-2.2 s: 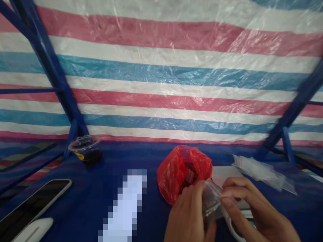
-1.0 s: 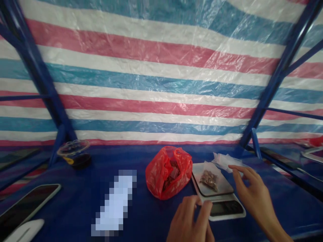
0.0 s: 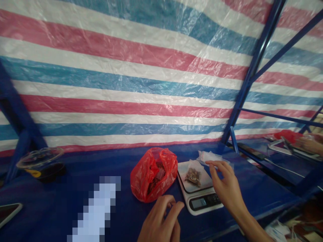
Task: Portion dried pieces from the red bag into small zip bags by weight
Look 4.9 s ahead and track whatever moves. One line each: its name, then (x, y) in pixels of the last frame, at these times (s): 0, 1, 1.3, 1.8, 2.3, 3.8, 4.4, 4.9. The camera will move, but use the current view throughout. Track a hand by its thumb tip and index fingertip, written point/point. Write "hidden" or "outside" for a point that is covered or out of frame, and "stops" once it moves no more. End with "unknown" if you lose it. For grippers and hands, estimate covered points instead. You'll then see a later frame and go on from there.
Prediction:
small clear zip bag of dried pieces: (193, 175) (193, 175) (193, 175) (193, 175) (193, 175) (195, 175) (189, 176) (170, 200)
left hand: (168, 216)/(183, 205) (166, 223)/(183, 215) (166, 225)/(183, 217) (171, 221)/(187, 216) (188, 201)/(200, 199) (157, 214)/(169, 218) (168, 206)/(174, 193) (158, 195)/(160, 182)
right hand: (210, 164)/(205, 163) (208, 169)/(204, 165) (209, 170)/(203, 166) (210, 171)/(204, 168) (210, 172)/(205, 171) (198, 154)/(198, 157) (196, 163)/(196, 170) (165, 182)/(160, 176)

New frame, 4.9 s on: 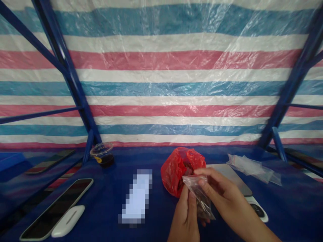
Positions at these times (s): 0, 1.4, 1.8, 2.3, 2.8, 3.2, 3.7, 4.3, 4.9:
small clear zip bag of dried pieces: (200, 198) (192, 183) (191, 184) (191, 186) (191, 181) (193, 183) (193, 183) (189, 180) (191, 178)
left hand: (188, 190)/(188, 179) (188, 181)/(183, 173) (190, 187)/(190, 181) (195, 190)/(187, 181) (196, 194)/(183, 183) (199, 194)/(183, 181) (199, 195)/(180, 179) (192, 192)/(179, 176) (185, 175)/(183, 165)
right hand: (197, 178)/(191, 173) (184, 162)/(185, 170) (182, 165)/(187, 178) (183, 169)/(187, 182) (184, 165)/(188, 179) (186, 170)/(190, 182) (185, 168)/(188, 180) (186, 165)/(183, 173) (194, 170)/(187, 172)

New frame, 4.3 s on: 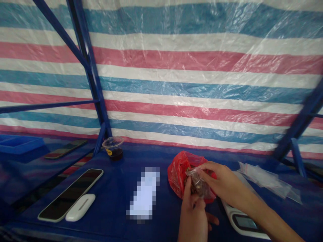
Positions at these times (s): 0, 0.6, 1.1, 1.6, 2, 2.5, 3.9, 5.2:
small clear zip bag of dried pieces: (199, 184) (203, 182) (201, 185) (203, 186) (203, 186) (205, 189) (240, 183) (244, 187)
left hand: (202, 197)/(186, 178) (196, 178)/(193, 168) (200, 174)/(202, 180) (201, 175)/(203, 173) (202, 176)/(205, 175) (206, 180)/(209, 183) (197, 172)/(195, 170) (205, 187)/(205, 191)
right hand: (198, 168)/(194, 176) (208, 174)/(199, 175) (207, 173)/(203, 181) (207, 172)/(203, 177) (202, 172)/(199, 178) (205, 177)/(205, 184) (237, 171)/(236, 166) (250, 172)/(245, 176)

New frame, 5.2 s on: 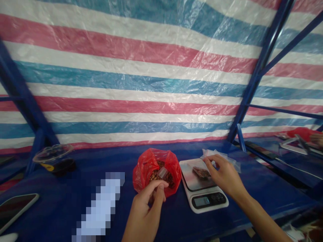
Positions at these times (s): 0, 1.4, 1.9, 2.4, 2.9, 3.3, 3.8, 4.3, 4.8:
small clear zip bag of dried pieces: (202, 173) (164, 192) (165, 191) (163, 179) (166, 171) (161, 176) (165, 174) (171, 168) (167, 178)
left hand: (164, 183)/(167, 186) (168, 180)/(169, 185) (165, 180)/(167, 189) (158, 177)/(155, 186) (149, 170)/(151, 174) (149, 175)/(152, 177) (158, 182)/(160, 186) (163, 173)/(165, 173) (161, 168)/(163, 172)
right hand: (205, 159)/(203, 162) (162, 186)/(162, 189) (166, 181)/(164, 189) (172, 170)/(170, 162) (171, 169)/(175, 158) (169, 171)/(169, 166) (170, 169)/(176, 165) (169, 171)/(176, 165) (172, 170)/(172, 170)

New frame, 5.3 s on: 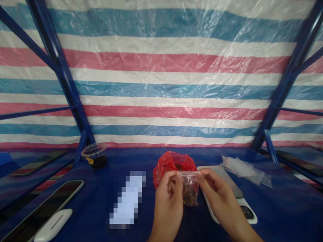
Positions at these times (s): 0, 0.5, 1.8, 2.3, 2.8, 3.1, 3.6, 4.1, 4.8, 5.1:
small clear zip bag of dried pieces: (188, 188) (188, 189) (183, 195) (185, 201) (183, 198) (160, 190) (162, 190) (162, 186) (170, 186) (162, 184)
small clear plastic scoop cup: (181, 177) (181, 177) (181, 177) (181, 177) (182, 175) (182, 174) (180, 178) (177, 176) (173, 180) (180, 174)
left hand: (182, 173)/(184, 177) (188, 176)/(189, 179) (184, 186)/(183, 187) (181, 188)/(183, 204) (191, 200)/(182, 176) (166, 183)/(168, 185) (165, 180)/(166, 181) (166, 181)/(165, 178) (172, 188)/(171, 174) (167, 183)/(165, 176)
right hand: (195, 173)/(195, 179) (190, 176)/(188, 181) (186, 189)/(185, 193) (181, 194)/(183, 204) (182, 183)/(187, 194) (183, 178)/(174, 173) (187, 183)/(177, 179) (180, 181)/(172, 175) (184, 182)/(166, 180) (185, 176)/(173, 174)

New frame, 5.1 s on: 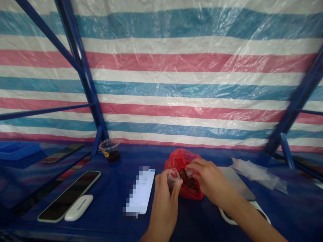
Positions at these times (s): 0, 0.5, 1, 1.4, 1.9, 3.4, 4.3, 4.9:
small clear plastic scoop cup: (190, 172) (186, 173) (183, 173) (184, 167) (181, 171) (191, 169) (184, 174) (186, 174)
left hand: (178, 179)/(176, 173) (177, 170)/(177, 174) (173, 169)/(173, 171) (178, 176)/(177, 171) (178, 178)/(178, 171) (177, 178)/(178, 175) (184, 180)/(181, 173) (178, 180)/(175, 167)
right hand: (195, 174)/(183, 171) (191, 173)/(183, 169) (186, 177)/(179, 172) (189, 170)/(182, 165) (188, 169)/(176, 169) (193, 171)/(187, 168) (191, 174)/(183, 170) (186, 174)/(180, 172)

